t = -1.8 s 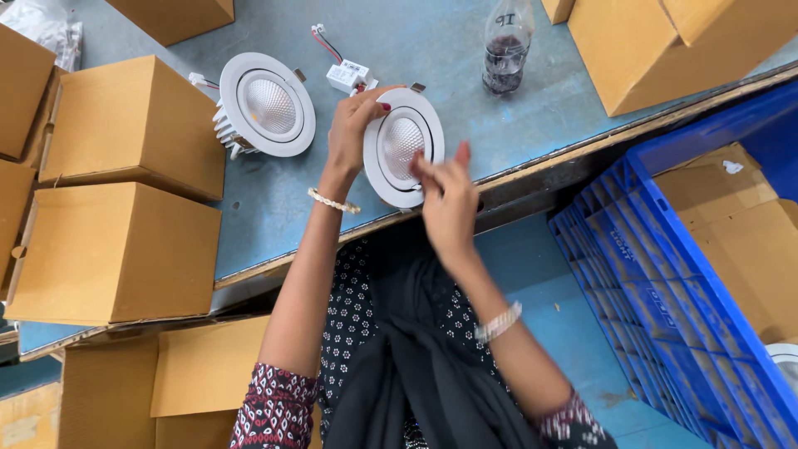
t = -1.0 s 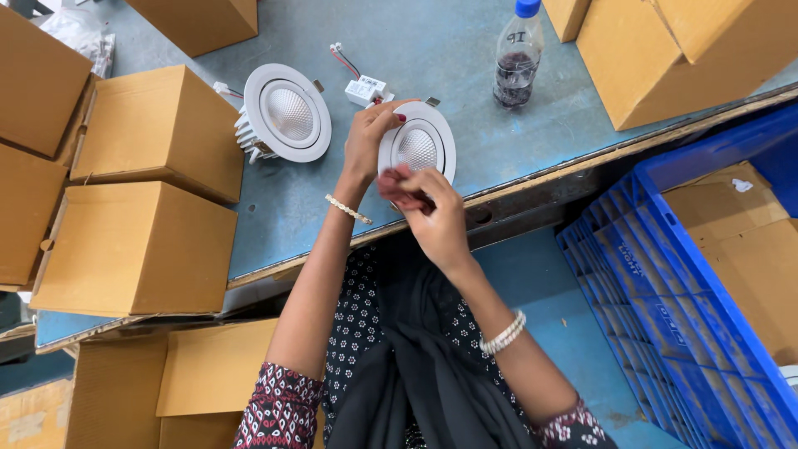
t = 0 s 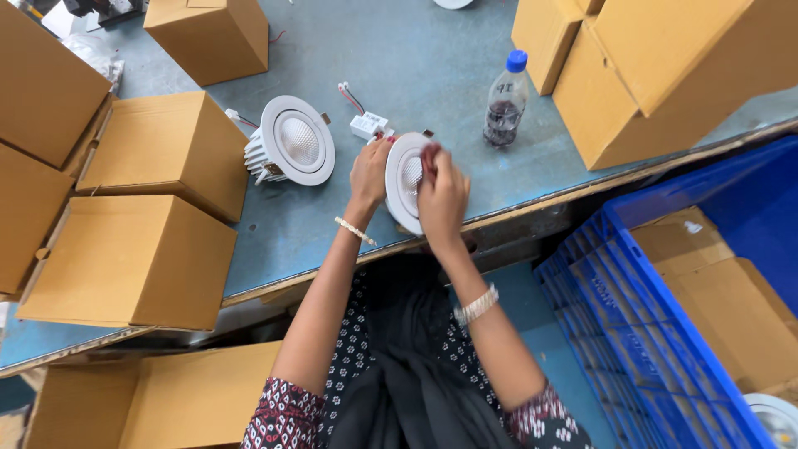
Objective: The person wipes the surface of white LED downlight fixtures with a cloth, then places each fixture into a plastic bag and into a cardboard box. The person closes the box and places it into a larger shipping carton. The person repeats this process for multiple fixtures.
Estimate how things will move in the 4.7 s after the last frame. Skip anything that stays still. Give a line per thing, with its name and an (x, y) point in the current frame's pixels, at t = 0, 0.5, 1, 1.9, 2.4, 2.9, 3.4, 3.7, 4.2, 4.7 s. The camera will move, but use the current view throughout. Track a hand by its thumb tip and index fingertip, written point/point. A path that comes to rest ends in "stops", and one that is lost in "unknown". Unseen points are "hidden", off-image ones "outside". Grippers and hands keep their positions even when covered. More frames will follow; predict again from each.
reddish wiping cloth: (430, 160) (560, 127) (546, 150) stops
small brown cardboard box: (131, 262) (131, 262) (131, 262) (257, 244) (259, 248) (269, 243) (267, 244) (277, 245) (266, 247) (213, 264)
left hand: (391, 133)/(406, 134) (356, 205)/(357, 186) (257, 327)/(253, 310) (168, 302)/(129, 294) (199, 313)/(162, 265) (223, 276)/(171, 252) (230, 282)/(168, 257) (224, 282)/(177, 253) (164, 235)/(176, 243) (89, 326)/(113, 324)
right hand: (426, 168)/(431, 159) (573, 120)/(580, 97) (512, 153)/(511, 153) (261, 215)/(257, 190) (247, 302)/(228, 220) (247, 280)/(216, 212) (240, 277)/(204, 242) (239, 106)/(236, 91) (255, 231)/(253, 220) (280, 264)/(288, 251)

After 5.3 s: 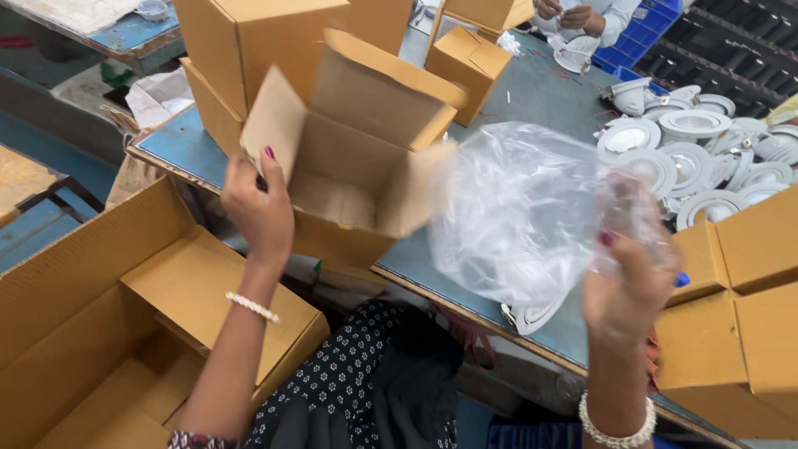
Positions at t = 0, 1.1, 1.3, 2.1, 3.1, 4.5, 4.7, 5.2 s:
white LED downlight with wired driver: (530, 299) (530, 299) (530, 299) (530, 299) (655, 371) (387, 411) (384, 418) (397, 393)
clear plastic bag: (530, 212) (502, 302) (509, 307) (446, 314) (475, 314) (417, 388) (405, 400) (401, 383)
left hand: (266, 148)/(265, 161) (403, 268)/(420, 277) (429, 287)/(423, 234) (378, 249)/(395, 218) (431, 241)/(438, 216) (428, 318)/(429, 313) (410, 339)/(412, 333) (378, 414)/(383, 403)
right hand: (612, 242)/(629, 192) (551, 336)/(545, 332) (560, 344)/(554, 333) (594, 320)/(598, 313) (675, 362)/(652, 313) (438, 431)/(427, 417) (424, 433)/(427, 431) (427, 438)/(432, 440)

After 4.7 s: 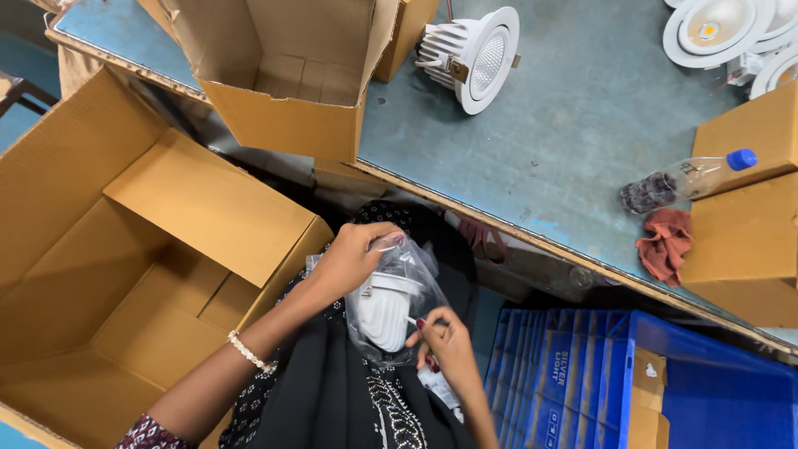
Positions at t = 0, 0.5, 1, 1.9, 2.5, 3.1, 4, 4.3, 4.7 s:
white LED downlight with wired driver: (384, 311) (397, 287) (389, 286) (417, 283) (410, 270) (418, 261) (598, 170) (526, 133) (488, 163)
small brown cardboard box: (293, 75) (293, 75) (293, 75) (293, 75) (293, 75) (293, 75) (510, 179) (513, 183) (502, 151)
clear plastic bag: (389, 299) (392, 282) (394, 281) (426, 284) (414, 262) (424, 248) (611, 166) (550, 124) (498, 152)
left hand: (397, 238)/(401, 232) (373, 309)/(378, 299) (363, 296)/(368, 275) (369, 260)/(394, 230) (377, 237)/(398, 244) (360, 181)/(345, 156) (437, 156)/(440, 179) (427, 139)/(434, 168) (419, 133)/(422, 167)
right hand: (421, 323)/(425, 321) (428, 325)/(434, 327) (410, 326)/(409, 275) (480, 274)/(465, 262) (454, 280)/(461, 257) (462, 274)/(452, 254) (640, 205)/(601, 174) (601, 142)/(580, 129) (532, 148)/(527, 141)

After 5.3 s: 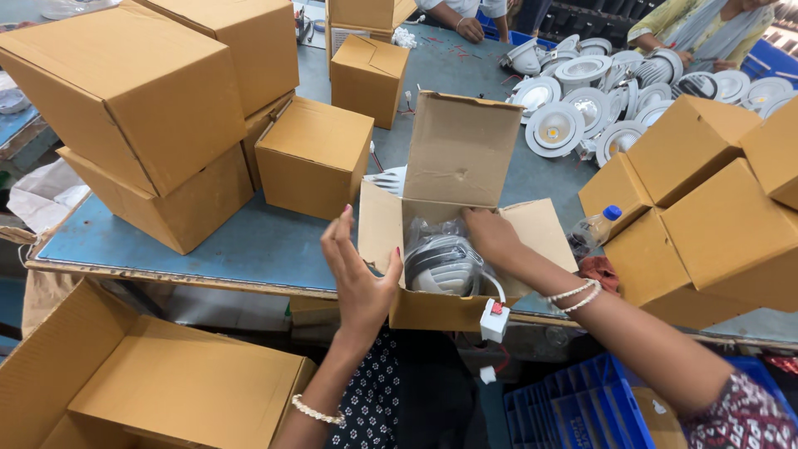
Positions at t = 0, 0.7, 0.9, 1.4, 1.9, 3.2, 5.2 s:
small brown cardboard box: (449, 256) (449, 256) (449, 256) (449, 256) (449, 256) (454, 261) (251, 360)
left hand: (395, 249)/(349, 210) (451, 280)/(466, 230) (444, 275)/(454, 243) (412, 250)/(426, 207) (409, 247)/(399, 191) (420, 296)/(418, 284) outside
right hand: (475, 229)/(472, 225) (521, 343)/(506, 320) (543, 317)/(548, 301) (414, 266)/(411, 262) (580, 229)/(579, 208) (494, 299)/(501, 282) (383, 355)/(356, 323)

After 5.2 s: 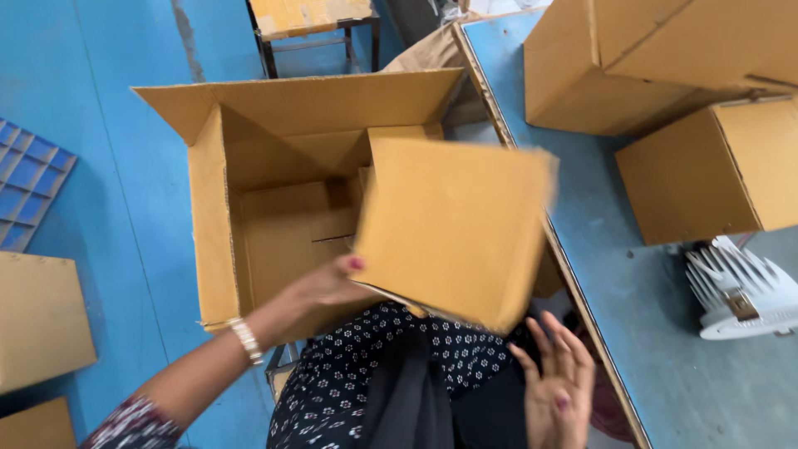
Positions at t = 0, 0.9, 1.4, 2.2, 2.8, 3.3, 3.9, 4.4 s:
small brown cardboard box: (451, 233) (315, 203) (331, 196) (332, 198) (335, 207) (335, 207) hidden hidden
small brown cardboard box: (711, 172) (711, 172) (711, 172) (711, 172) (711, 172) (720, 174) (682, 186) (643, 276)
large open shipping carton: (318, 206) (333, 202) (340, 206) (334, 203) (510, 230) stops
left hand: (367, 268)/(368, 273) (318, 227)/(278, 242) (316, 205)/(291, 199) (325, 211)/(307, 186) (405, 201)/(405, 196) (397, 198)/(367, 167) (407, 182)/(386, 148) (597, 262)/(592, 191)
right hand: (562, 386)/(566, 332) (460, 258)/(462, 240) (494, 252)/(493, 238) (482, 262)/(485, 245) (516, 282)/(519, 268) (663, 136)/(707, 112) (645, 134)/(652, 128) (643, 343)/(646, 318)

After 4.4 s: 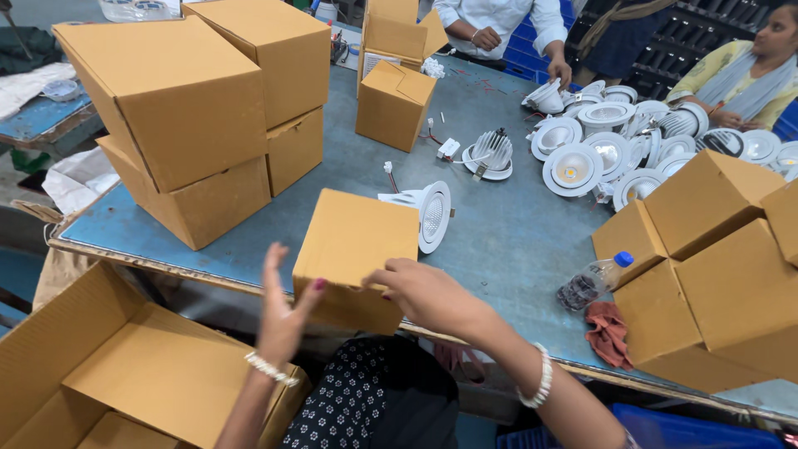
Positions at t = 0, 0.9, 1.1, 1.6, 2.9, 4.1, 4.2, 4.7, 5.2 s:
small brown cardboard box: (355, 259) (363, 261) (363, 261) (357, 270) (361, 281) (318, 219) stops
clear plastic bag: hidden hidden hidden hidden (364, 294) (507, 341) (463, 364) (448, 388) (437, 365)
left hand: (321, 282)/(277, 246) (333, 305)/(285, 258) (333, 303)/(288, 254) (324, 294)/(271, 247) (275, 259)/(279, 272) (371, 315)/(339, 262) (440, 372)/(410, 304) (393, 326)/(381, 280) (402, 357)/(403, 330)
right hand: (388, 296)/(374, 282) (352, 317)/(370, 268) (360, 301)/(366, 253) (356, 290)/(369, 262) (421, 305)/(439, 308) (544, 366)/(530, 351) (503, 385)/(489, 376) (510, 383)/(495, 378) outside/(471, 376)

